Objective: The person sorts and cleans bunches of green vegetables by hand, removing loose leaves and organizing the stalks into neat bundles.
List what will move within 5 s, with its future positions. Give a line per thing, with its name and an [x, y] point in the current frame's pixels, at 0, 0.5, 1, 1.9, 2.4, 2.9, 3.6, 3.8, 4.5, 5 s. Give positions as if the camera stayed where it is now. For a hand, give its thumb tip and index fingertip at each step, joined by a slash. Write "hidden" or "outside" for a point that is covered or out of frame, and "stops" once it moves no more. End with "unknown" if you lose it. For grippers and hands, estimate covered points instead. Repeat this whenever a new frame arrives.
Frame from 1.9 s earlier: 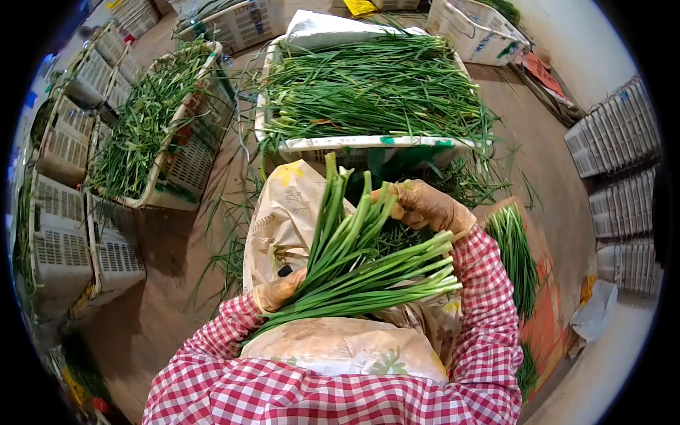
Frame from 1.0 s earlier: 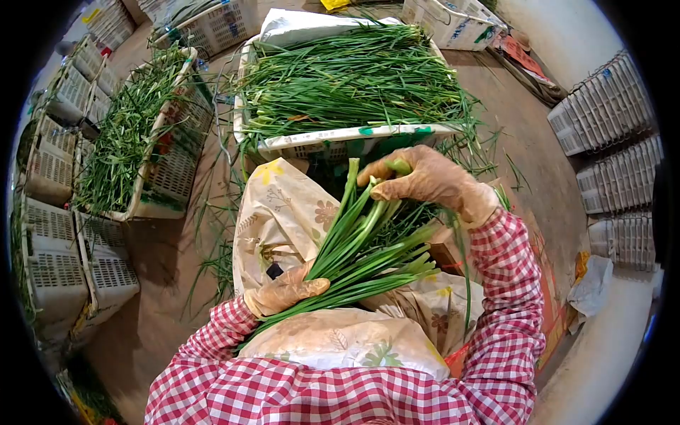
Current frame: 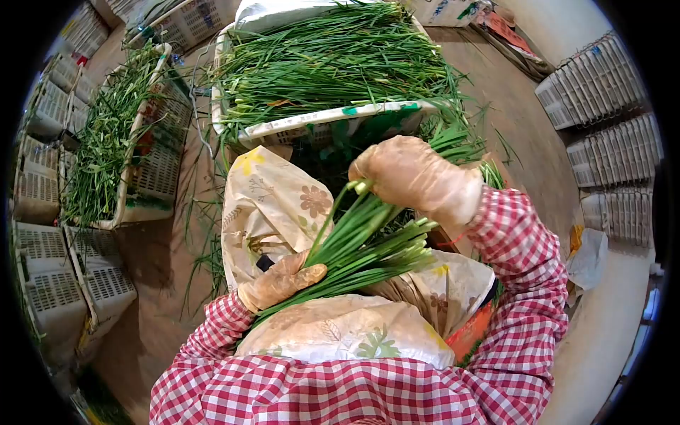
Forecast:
bunch of green garlic chives: [353, 253] [336, 244] [296, 210] [346, 231] [336, 223] [292, 209] [312, 209] [321, 211] [348, 220] [360, 221]
left hand: [325, 270]/[340, 250] [303, 280]/[319, 241] [298, 243]/[293, 199] [296, 217]/[330, 211] [267, 237]/[298, 220] [269, 239]/[296, 209] [279, 227]/[317, 188] [297, 239]/[327, 204] [312, 235]/[349, 224] [318, 248]/[346, 226]
right hand: [373, 181]/[362, 178] [405, 99]/[407, 93] [358, 209]/[345, 202] [394, 196]/[377, 184] [492, 144]/[472, 136] [450, 142]/[437, 130] [412, 151]/[400, 149] [393, 148]/[370, 144] [399, 168]/[372, 165] [408, 160]/[392, 134]

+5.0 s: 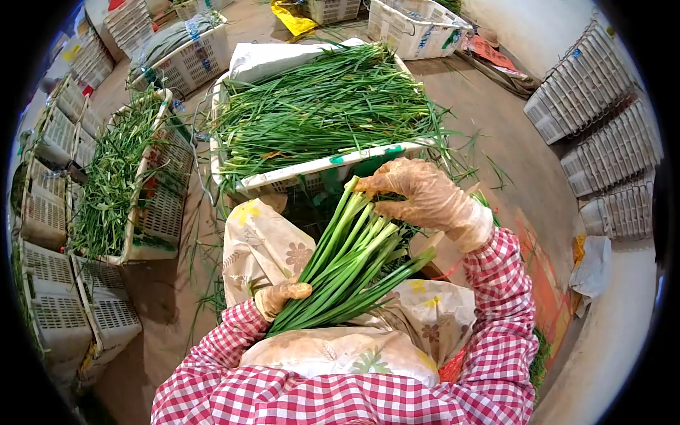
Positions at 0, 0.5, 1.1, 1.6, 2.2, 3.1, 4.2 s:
bunch of green garlic chives: [342, 266] [336, 270] [308, 249] [320, 261] [321, 260] [382, 213] [357, 257]
left hand: [306, 290]/[335, 269] [295, 292]/[330, 269] [274, 265]/[308, 256] [286, 275]/[314, 263] [279, 271]/[307, 263] [396, 249]/[369, 171] [332, 218]/[369, 175]
right hand: [380, 209]/[364, 186] [400, 166]/[405, 171] [412, 167]/[405, 157] [366, 174]/[373, 174] [385, 176]/[386, 185] [381, 206]/[374, 182] [372, 234]/[370, 237]

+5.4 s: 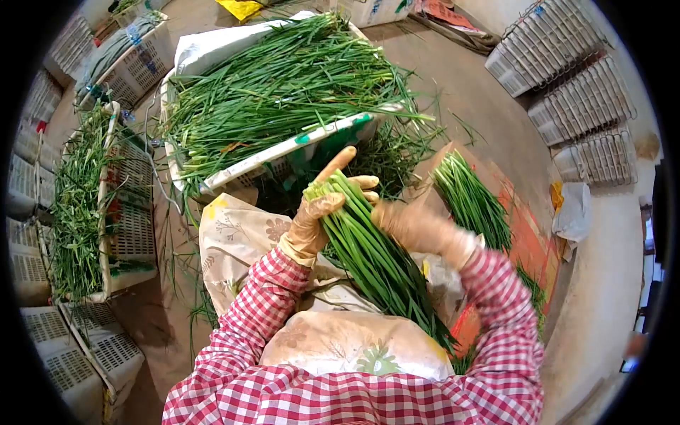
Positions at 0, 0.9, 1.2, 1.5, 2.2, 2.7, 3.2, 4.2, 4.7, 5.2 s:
bunch of green garlic chives: [377, 260] [347, 262] [215, 227] [165, 245] [301, 98] [377, 144] [305, 150] [275, 193] [254, 176] [431, 172]
left hand: [343, 199]/[355, 154] [248, 188]/[260, 176] [96, 205]/[101, 193] [58, 209]/[63, 193] [439, 212]/[454, 185] [459, 265]/[461, 261] [395, 279]/[397, 274] [385, 287]/[387, 278] [384, 255]/[388, 242] [545, 74]/[517, 23]
right hand: [370, 222]/[360, 195] [431, 153]/[415, 161] [544, 117]/[542, 99] [399, 172]/[400, 148] [362, 223]/[389, 147] [375, 226]/[382, 205] [467, 139]/[454, 130] [312, 141]/[320, 145] [424, 122]/[407, 101] [322, 213]/[436, 57]

